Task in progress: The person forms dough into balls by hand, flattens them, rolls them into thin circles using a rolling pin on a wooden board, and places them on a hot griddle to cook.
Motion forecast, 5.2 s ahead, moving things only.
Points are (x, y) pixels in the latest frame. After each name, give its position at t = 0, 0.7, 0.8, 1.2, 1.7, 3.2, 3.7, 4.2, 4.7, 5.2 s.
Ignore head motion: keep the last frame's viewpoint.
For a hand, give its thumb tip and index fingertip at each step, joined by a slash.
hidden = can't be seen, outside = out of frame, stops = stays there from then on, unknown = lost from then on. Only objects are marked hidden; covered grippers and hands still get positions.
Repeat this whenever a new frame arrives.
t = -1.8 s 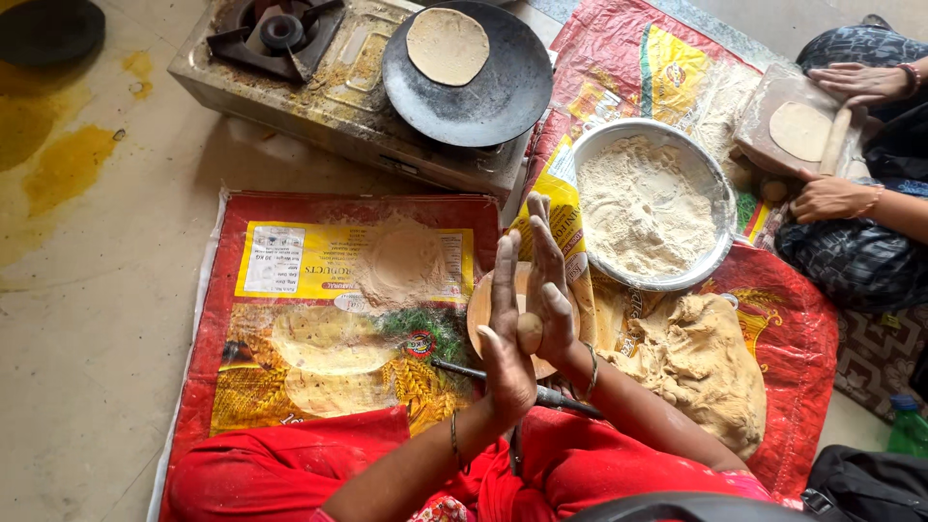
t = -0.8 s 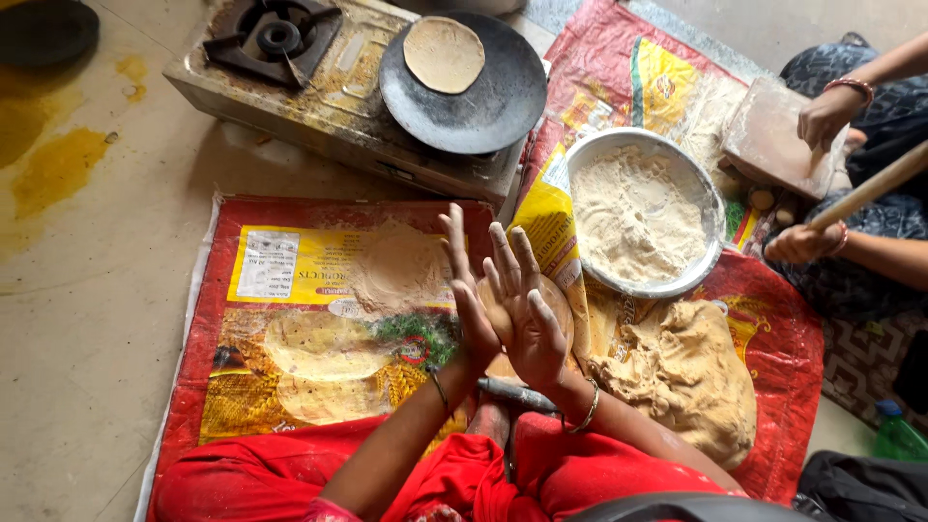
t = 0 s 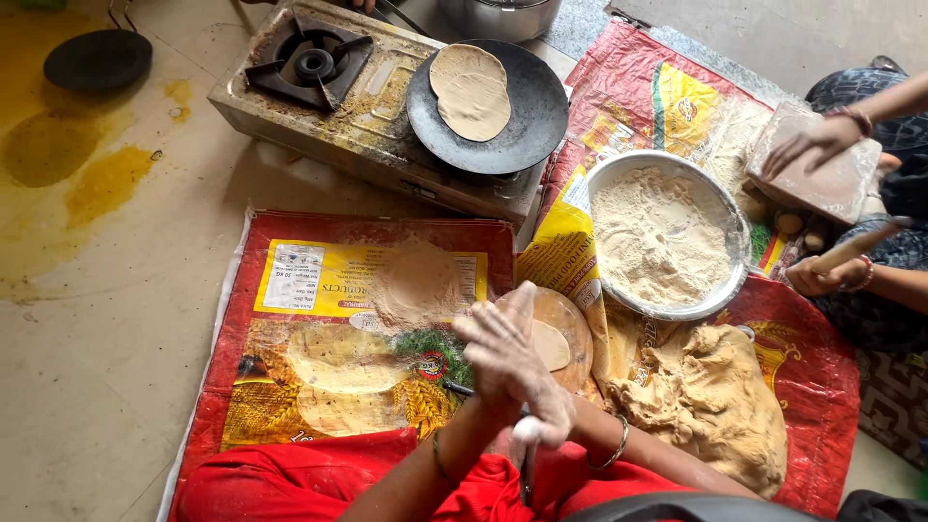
round flatbread: (474, 106) (474, 106) (474, 106) (474, 106) (474, 106) (502, 134) (517, 136) stops
left hand: (503, 425)/(463, 332) (373, 303)/(422, 279) (339, 304)/(389, 280) (209, 393)/(213, 377) (159, 423)/(236, 361) (186, 383)/(245, 354) (187, 386)/(240, 356) (189, 374)/(224, 346) (373, 303)/(410, 289) (462, 317)/(497, 308)
right hand: (528, 422)/(471, 347) (547, 338)/(538, 340) (627, 293)/(629, 299) (656, 232)/(655, 230) (538, 121)/(539, 121) (543, 142)/(552, 148) (587, 152)/(600, 152) (607, 317)/(607, 313) (654, 349)/(656, 342) (602, 417)/(617, 388)

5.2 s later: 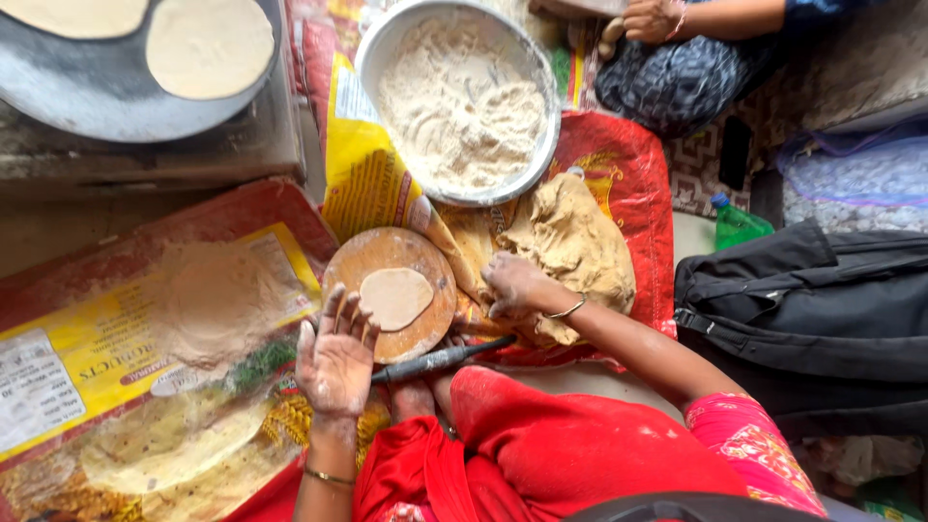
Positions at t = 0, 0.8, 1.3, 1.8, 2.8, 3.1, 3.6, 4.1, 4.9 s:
small dough ball: hidden hidden hidden (342, 349) (354, 369) (358, 376) (357, 349) (307, 364) (316, 356)
left hand: (300, 323)/(335, 288) (323, 290)/(344, 254) (266, 314)/(279, 255) (269, 349)/(261, 247) (320, 377)/(292, 247) (313, 420)/(243, 255) (205, 425)/(264, 256) (175, 364)/(189, 265) (233, 334)/(280, 357)
right hand: (496, 314)/(496, 282) (399, 336)/(387, 241) (320, 434)/(210, 357) (352, 350)/(273, 247) (365, 323)/(316, 242) (391, 371)/(346, 272) (343, 295)/(309, 195) (327, 378)/(266, 283) (343, 350)/(358, 341)

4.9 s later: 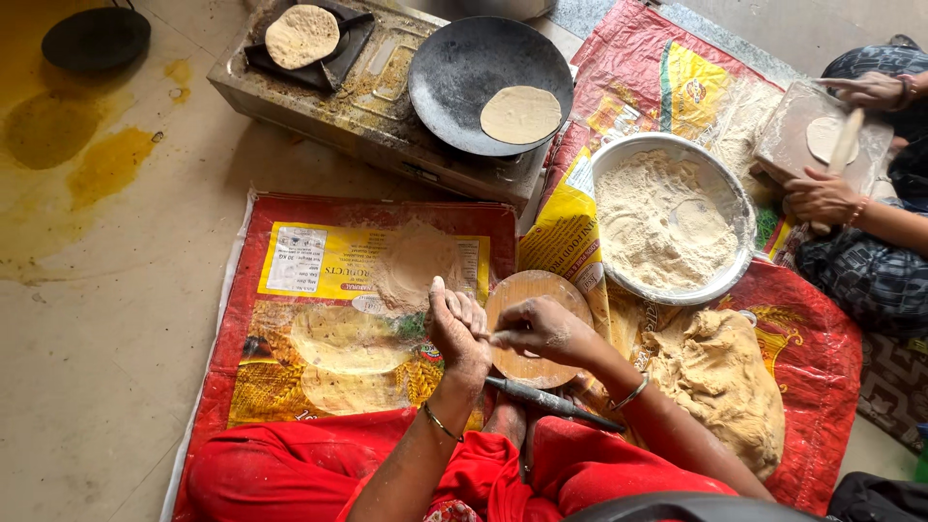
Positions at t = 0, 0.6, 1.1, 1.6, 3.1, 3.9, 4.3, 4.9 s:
round flatbread: (521, 115) (521, 115) (521, 115) (521, 115) (467, 60) (440, 62) stops
small dough ball: (473, 331) (507, 320) (495, 336) (483, 353) (422, 344) (485, 334) hidden hidden
left hand: (432, 283)/(451, 316) (488, 298)/(496, 292) (445, 381)/(461, 284) (416, 295)/(486, 262) (356, 301)/(411, 270) (387, 282)/(445, 254) (401, 276)/(445, 254) (405, 283)/(451, 260)
right hand: (495, 337)/(506, 339) (644, 328)/(651, 314) (470, 430)/(416, 348) (502, 219)/(484, 208) (437, 96)/(435, 86) (492, 340)/(479, 318) (743, 253)/(736, 252) (613, 349)/(627, 337)

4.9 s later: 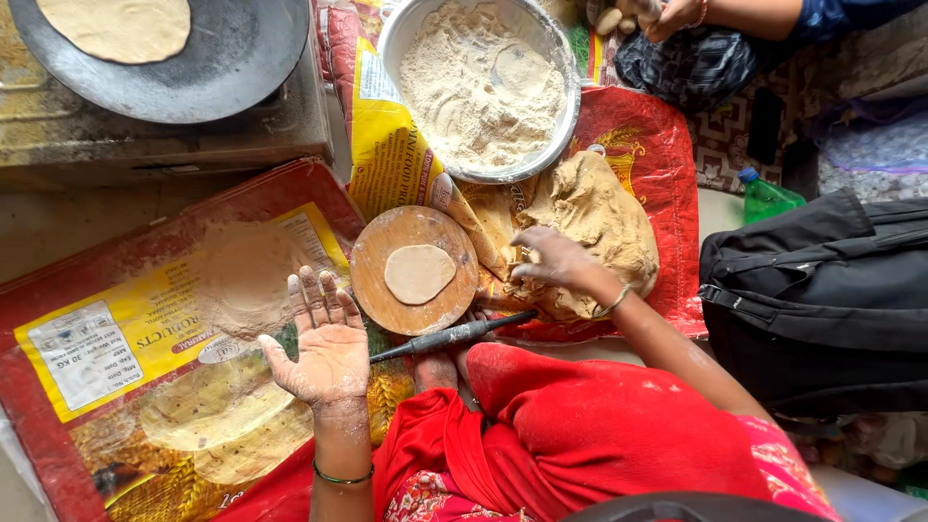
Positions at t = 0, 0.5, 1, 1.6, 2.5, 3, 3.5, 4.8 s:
round flatbread: outside outside outside outside outside (175, 33) (133, 40) (201, 43)
left hand: (255, 335)/(294, 277) (267, 327)/(300, 276) (299, 321)/(331, 280) (303, 328)/(325, 292) (325, 326)/(334, 299) (301, 336)/(311, 314) (291, 338)/(302, 315) (295, 341)/(303, 317)
right hand: (506, 269)/(513, 247) (514, 279)/(520, 250) (498, 263)/(506, 249) (496, 246)/(501, 236) (558, 207)/(568, 202) (252, 49)/(240, 30) (213, 54)/(212, 45) (300, 112)/(289, 66)

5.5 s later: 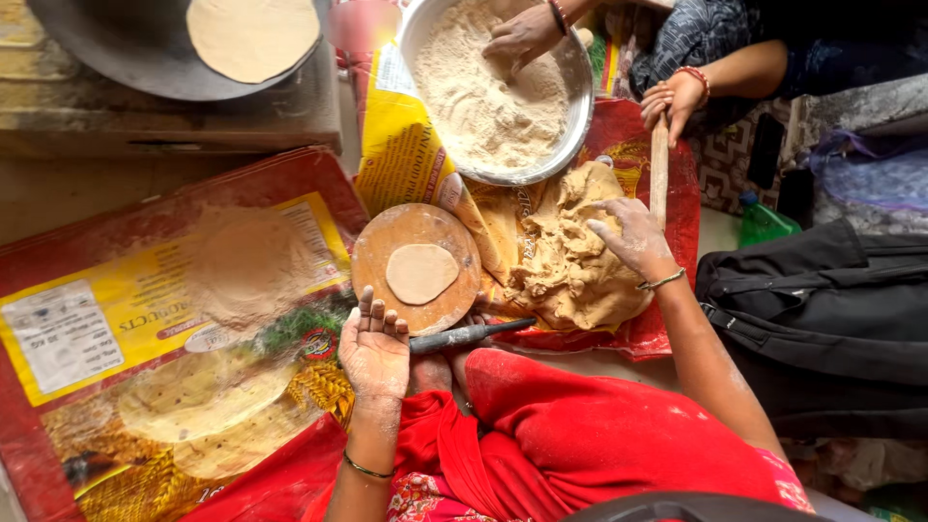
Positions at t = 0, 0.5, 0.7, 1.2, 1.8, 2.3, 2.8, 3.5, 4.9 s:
small dough ball: hidden hidden hidden hidden (357, 298) (377, 315) (403, 337) (391, 325) (384, 289)
left hand: (353, 312)/(366, 292) (372, 302)/(383, 283) (374, 297)/(386, 278) (368, 279)/(377, 259) (319, 241)/(343, 233) (407, 288)/(311, 245) (361, 335)/(341, 213) (358, 316)/(273, 186) (333, 232)/(353, 194)
right hand: (591, 221)/(598, 203) (552, 256)/(581, 234) (537, 235)/(565, 212) (542, 236)/(566, 240) (390, 315)/(375, 280) (407, 366)/(301, 307) (437, 260)/(375, 182) (453, 255)/(389, 172) (433, 215)/(429, 134)

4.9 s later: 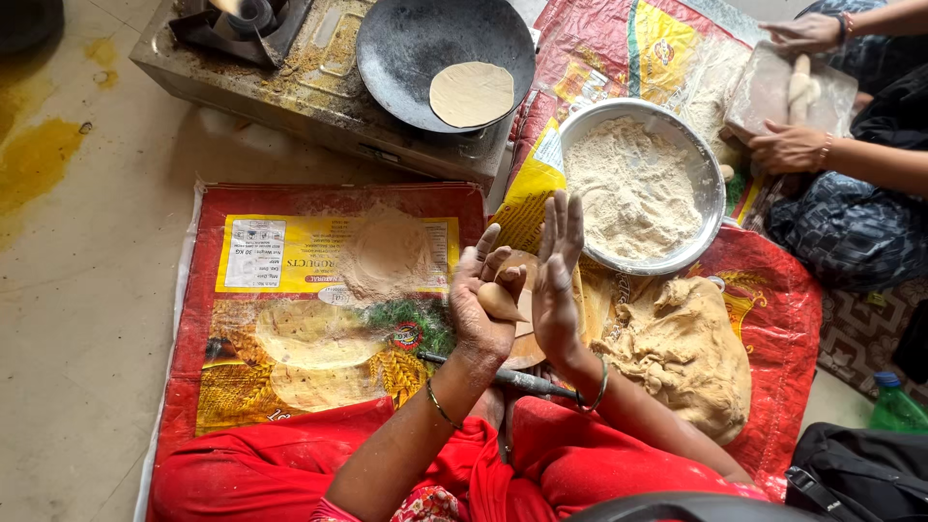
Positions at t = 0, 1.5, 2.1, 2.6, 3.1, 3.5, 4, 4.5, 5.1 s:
small dough ball: (497, 300) (761, 122) (761, 122) (761, 122) hidden hidden hidden hidden hidden
small dough ball: hidden hidden hidden hidden (498, 296) (489, 306) (472, 325) (450, 320) (435, 317)
left hand: (463, 249)/(490, 226) (383, 261)/(430, 241) (420, 261)/(465, 244) (440, 264)/(471, 248) (477, 258)/(509, 253) (438, 307)/(467, 240) (408, 248)/(451, 199) (421, 275)/(446, 248) (409, 289)/(428, 282)
right hand: (556, 259)/(573, 199) (752, 198)/(740, 198) (653, 309)/(694, 296) (648, 322)/(680, 325) (500, 373)/(509, 295) (465, 351)/(411, 270) (501, 352)/(435, 266) (443, 291)/(410, 234) (503, 68)/(509, 56)

